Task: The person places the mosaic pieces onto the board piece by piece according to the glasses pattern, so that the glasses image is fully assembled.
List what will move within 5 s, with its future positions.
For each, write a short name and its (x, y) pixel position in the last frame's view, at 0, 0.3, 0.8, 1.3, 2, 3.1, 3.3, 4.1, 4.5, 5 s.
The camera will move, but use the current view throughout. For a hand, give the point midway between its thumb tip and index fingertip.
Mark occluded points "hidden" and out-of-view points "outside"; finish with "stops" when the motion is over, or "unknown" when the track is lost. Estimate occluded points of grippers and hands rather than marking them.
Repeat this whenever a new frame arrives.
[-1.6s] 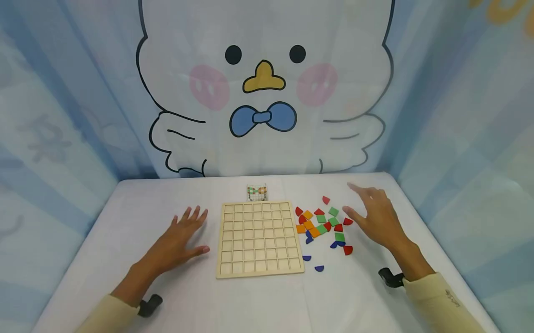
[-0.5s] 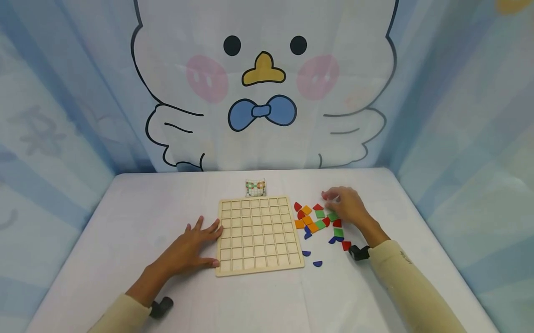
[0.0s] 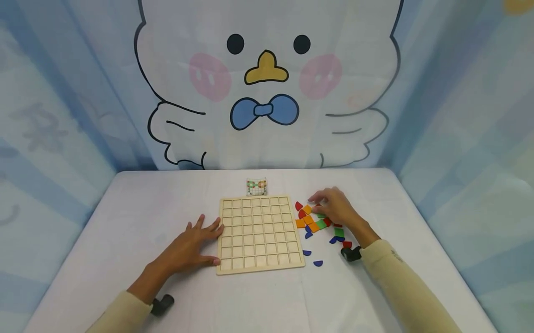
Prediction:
orange square tile: (307, 209) (306, 209) (305, 207) (287, 215) stops
red quarter-circle tile: (299, 205) (299, 205) (299, 205) hidden hidden (301, 206) (301, 203) (285, 207) stops
right hand: (311, 204) (307, 207) (308, 205) (290, 212) (297, 206) (304, 206) (303, 204) (289, 205) (287, 206) (292, 205)

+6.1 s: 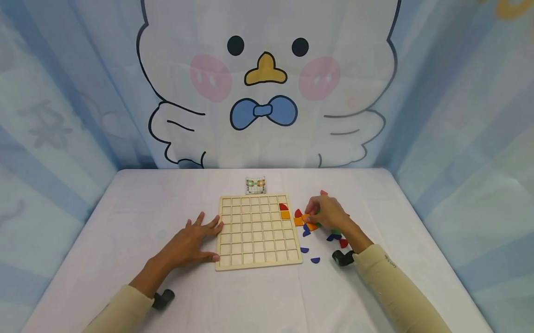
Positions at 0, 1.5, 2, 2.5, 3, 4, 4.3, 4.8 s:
orange square tile: (306, 217) (275, 206) stops
red quarter-circle tile: (298, 214) (298, 214) (298, 214) (298, 214) (298, 214) (271, 206) (265, 207) (265, 208)
right hand: (307, 215) (278, 203) (277, 202) (299, 204) (299, 212) (275, 202) (268, 204) (267, 205)

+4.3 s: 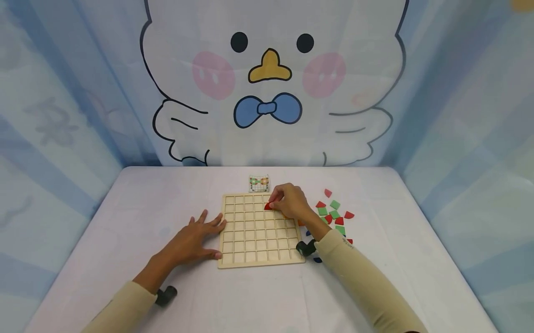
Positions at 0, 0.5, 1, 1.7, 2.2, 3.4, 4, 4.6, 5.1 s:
orange square tile: (301, 223) (301, 223) (301, 223) (301, 223) (302, 222) (271, 213) stops
right hand: (272, 203) (271, 203) (278, 201) (304, 219) (304, 218) (274, 211) (273, 211) (310, 202) (328, 192)

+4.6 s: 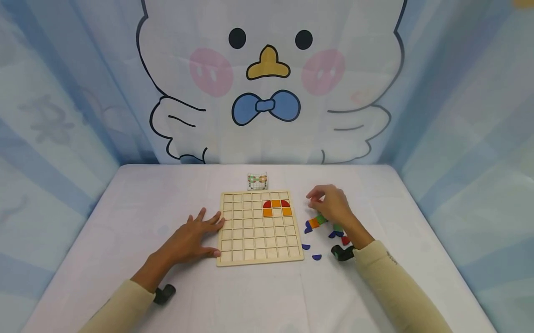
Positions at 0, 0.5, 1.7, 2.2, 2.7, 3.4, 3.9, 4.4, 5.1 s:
red quarter-circle tile: (327, 190) (327, 190) (292, 202) (268, 220) stops
orange square tile: (315, 223) (315, 223) (315, 223) (315, 223) (315, 223) (315, 223) (313, 223) (313, 222) (283, 220)
right hand: (309, 200) (326, 190) (292, 201) (271, 219) (270, 219) (299, 206) (311, 220) (313, 220) (285, 216)

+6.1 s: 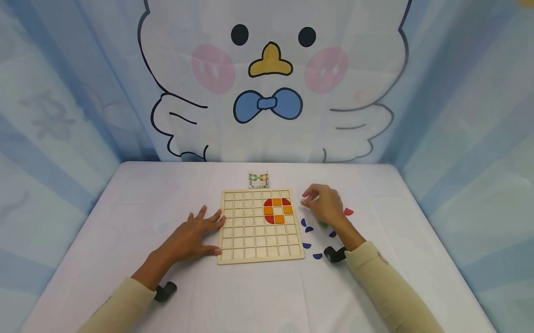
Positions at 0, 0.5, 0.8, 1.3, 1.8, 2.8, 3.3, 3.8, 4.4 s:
red quarter-circle tile: (319, 202) (319, 202) (315, 202) (295, 214) (289, 218) stops
right hand: (303, 198) (320, 199) (315, 199) (294, 211) (289, 216) (304, 218) (305, 221) (302, 218) (295, 218)

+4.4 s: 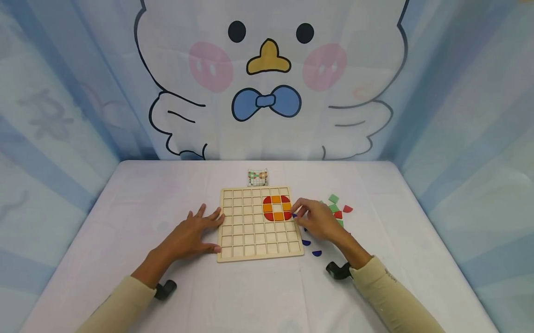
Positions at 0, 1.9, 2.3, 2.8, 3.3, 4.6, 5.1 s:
blue half-circle tile: (295, 216) (287, 226) stops
blue half-circle tile: (306, 229) (308, 228) (308, 229) (296, 235) (290, 237) stops
right hand: (294, 216) (306, 226) (308, 229) (294, 230) (290, 234) (307, 243) (302, 238)

